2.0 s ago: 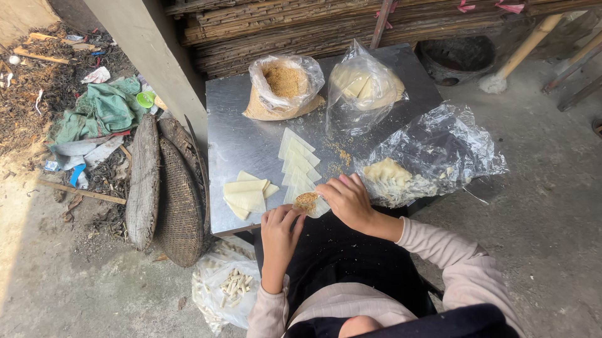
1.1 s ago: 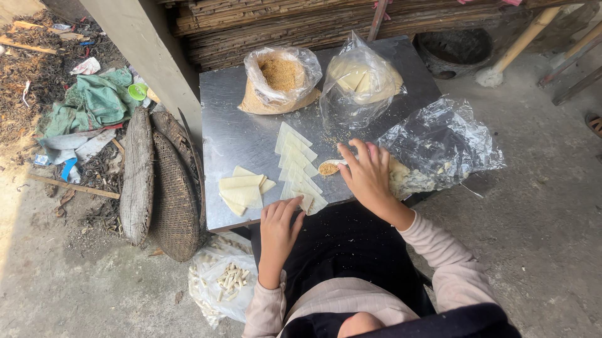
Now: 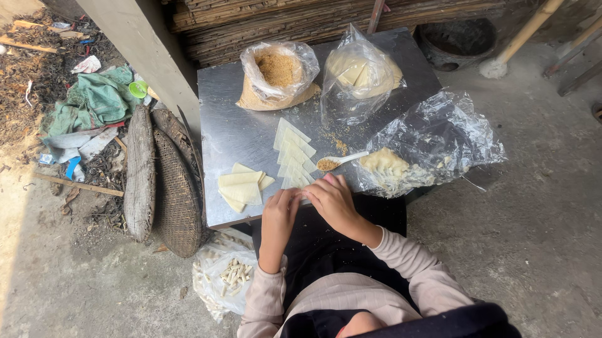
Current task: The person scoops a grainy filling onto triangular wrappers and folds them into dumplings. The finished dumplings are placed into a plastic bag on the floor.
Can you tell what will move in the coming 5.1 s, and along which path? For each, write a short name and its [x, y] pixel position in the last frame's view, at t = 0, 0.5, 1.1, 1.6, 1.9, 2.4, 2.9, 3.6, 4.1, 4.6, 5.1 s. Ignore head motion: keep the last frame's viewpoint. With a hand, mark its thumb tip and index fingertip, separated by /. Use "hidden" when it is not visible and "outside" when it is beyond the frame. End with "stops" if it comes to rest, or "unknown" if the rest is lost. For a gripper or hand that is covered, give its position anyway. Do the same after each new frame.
triangular dumpling wrapper: [303, 194] [303, 194] [303, 188] [302, 186] [301, 184] [299, 183] [299, 181] [292, 179] [288, 196] [282, 197] [236, 257]
left hand: [299, 197]/[298, 191] [301, 199]/[299, 194] [300, 193]/[299, 184] [299, 190]/[298, 184] [299, 191]/[297, 181] [298, 186]/[297, 181] [296, 183]/[296, 178] [293, 185]/[289, 179] [292, 201]/[289, 195] [293, 200]/[289, 194] [235, 264]/[229, 256]
right hand: [305, 194]/[306, 191] [306, 197]/[306, 192] [306, 186]/[303, 184] [302, 185]/[302, 181] [304, 183]/[302, 180] [302, 185]/[300, 178] [303, 184]/[302, 175] [304, 174]/[298, 169] [286, 169]/[291, 146] [302, 146]/[303, 140] [313, 177]/[311, 164]

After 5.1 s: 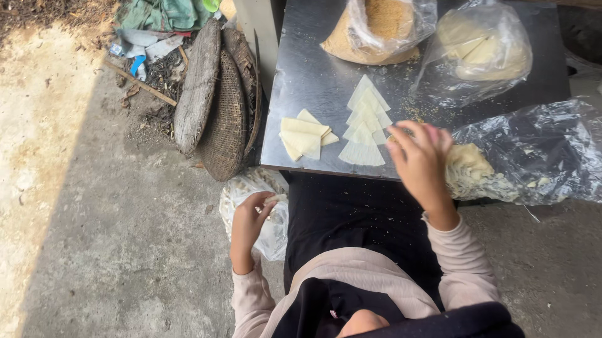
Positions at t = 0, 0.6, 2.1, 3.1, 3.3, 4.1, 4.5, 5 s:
white plastic spoon: [429, 141] [403, 141] [418, 139] [432, 143] stops
triangular dumpling wrapper: [361, 152] [361, 152] [381, 154] [369, 145] [368, 150] [368, 139] [368, 137] [367, 133]
left hand: [274, 205]/[270, 196] [331, 200]/[333, 194] [359, 162]/[366, 151] [362, 150]/[362, 144] [361, 151]/[362, 146] [361, 145]/[362, 139] [362, 142]/[363, 135] [359, 138]/[362, 126]
right hand: [385, 146]/[389, 131] [411, 142]/[414, 142] [418, 145]/[425, 134] [368, 143]/[370, 141] [363, 156]/[367, 146] [372, 146]/[368, 140] [371, 137]/[367, 133] [368, 133]/[367, 126]

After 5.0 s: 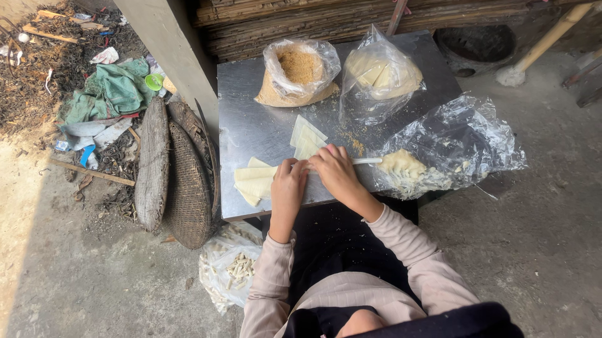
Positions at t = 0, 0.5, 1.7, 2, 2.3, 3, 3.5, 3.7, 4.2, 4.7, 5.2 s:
white plastic spoon: [361, 161] [361, 161] [361, 161] [347, 158] [345, 156] [332, 106] [323, 69] [325, 116] [319, 187] [348, 157] [353, 156]
triangular dumpling wrapper: [308, 166] [306, 166] [294, 186] [237, 259] hidden hidden hidden hidden hidden hidden hidden
triangular dumpling wrapper: [305, 153] [305, 153] [305, 153] [305, 153] [305, 153] [305, 153] [321, 155] [318, 171] [319, 177] [327, 183] [321, 178]
left hand: [306, 172]/[306, 161] [304, 172]/[302, 169] [292, 194]/[287, 178] [241, 258]/[236, 252] [238, 270]/[225, 260] [306, 181]/[310, 171] [309, 165]/[307, 162] [309, 182]/[308, 179] [308, 202]/[308, 197] [311, 199]/[313, 193] [312, 201]/[312, 192]
right hand: [314, 166]/[311, 160] [310, 160]/[309, 156] [305, 190]/[302, 181] [354, 156]/[356, 147] [357, 152]/[360, 149] [314, 77]/[311, 79] [338, 64]/[339, 67] [342, 109]/[342, 112] [337, 193]/[330, 187] [356, 161]/[360, 148] [323, 203]/[321, 183]

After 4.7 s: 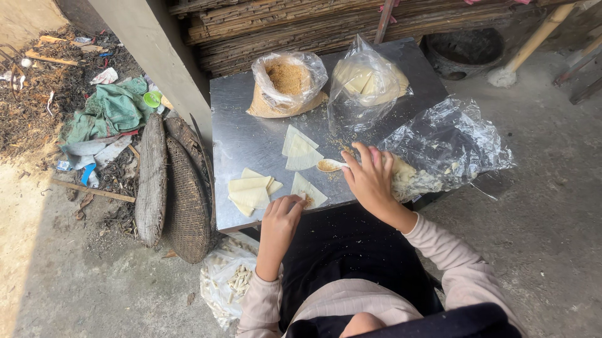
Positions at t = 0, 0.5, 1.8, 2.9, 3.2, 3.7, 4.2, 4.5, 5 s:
white plastic spoon: [335, 165] [336, 165] [336, 165] [336, 165] [336, 165] [336, 165] [336, 165] [336, 165] [320, 172]
triangular dumpling wrapper: [308, 192] [302, 188] [298, 183] [296, 181] [294, 179] [299, 188] [295, 182] [287, 185] [221, 281]
left hand: [301, 209]/[303, 202] [302, 211]/[302, 201] [300, 195]/[299, 188] [295, 184]/[294, 178] [294, 183]/[292, 177] [300, 193]/[296, 187] [298, 189]/[295, 181] [290, 189]/[287, 180] [225, 282]/[215, 277]
right hand: [345, 169]/[348, 156] [315, 212]/[312, 192] [304, 196]/[303, 184] [301, 188]/[297, 175] [299, 183]/[296, 170] [305, 192]/[302, 182] [303, 183]/[295, 173] [335, 168]/[337, 155] [342, 168]/[345, 167]

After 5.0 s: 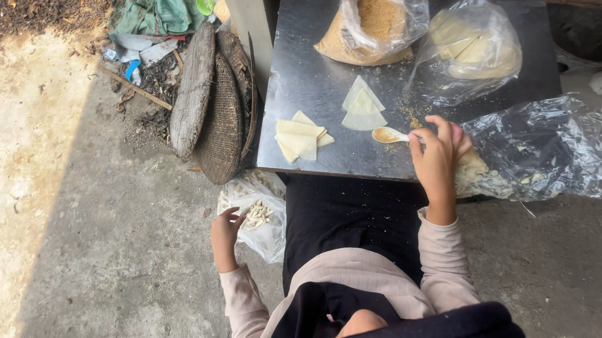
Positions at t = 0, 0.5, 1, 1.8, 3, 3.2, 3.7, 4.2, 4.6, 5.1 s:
white plastic spoon: [395, 136] [422, 25] [424, 48] [428, 88] [422, 160] [417, 168] [445, 156] [455, 165] stops
triangular dumpling wrapper: [363, 117] [363, 117] [364, 115] [367, 131] [361, 158] [360, 153] [361, 155] [356, 153] [351, 145] [351, 142]
left hand: [245, 213]/[237, 206] [325, 186]/[331, 178] [349, 125]/[349, 121] [351, 147]/[355, 140] [351, 170]/[352, 164] [351, 171]/[353, 165] [354, 176]/[357, 163] [355, 177]/[356, 167] [348, 156]/[347, 153] [353, 160]/[351, 150]
right hand: [409, 137]/[413, 137] [452, 38]/[445, 33] [378, 41]/[370, 38] [424, 89]/[414, 86] [398, 156]/[393, 149] [394, 158]/[389, 150] [397, 156]/[401, 150] [365, 177]/[364, 159] [358, 160]/[358, 153] [356, 147]/[359, 143]

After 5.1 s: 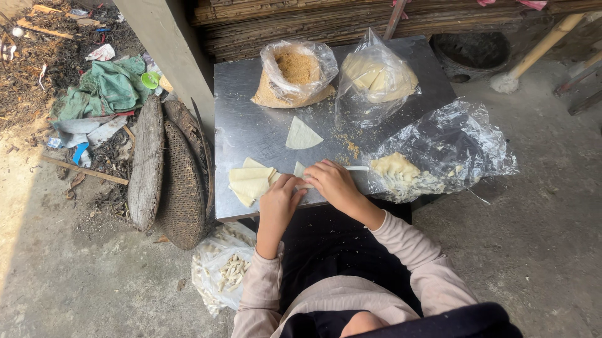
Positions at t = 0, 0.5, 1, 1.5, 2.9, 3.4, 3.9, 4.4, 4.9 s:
white plastic spoon: [355, 168] [355, 168] [355, 168] [355, 168] [355, 168] [355, 168] [295, 189] [310, 181] [331, 176]
triangular dumpling wrapper: [301, 176] [299, 175] [302, 183] [302, 182] [300, 173] [286, 191] [222, 272] hidden hidden
left hand: [306, 191]/[301, 182] [299, 184]/[298, 182] [301, 191]/[298, 189] [301, 188]/[299, 184] [302, 186]/[300, 172] [285, 199]/[281, 189] [226, 270]/[225, 265] [315, 197]/[316, 191] [294, 143]/[294, 139]
right hand: [307, 179]/[308, 175] [306, 182]/[306, 178] [306, 193]/[306, 187] [305, 194]/[305, 184] [311, 174]/[302, 165] [350, 179]/[348, 163] [351, 180]/[354, 173] [356, 176]/[360, 172] [365, 177]/[367, 170]

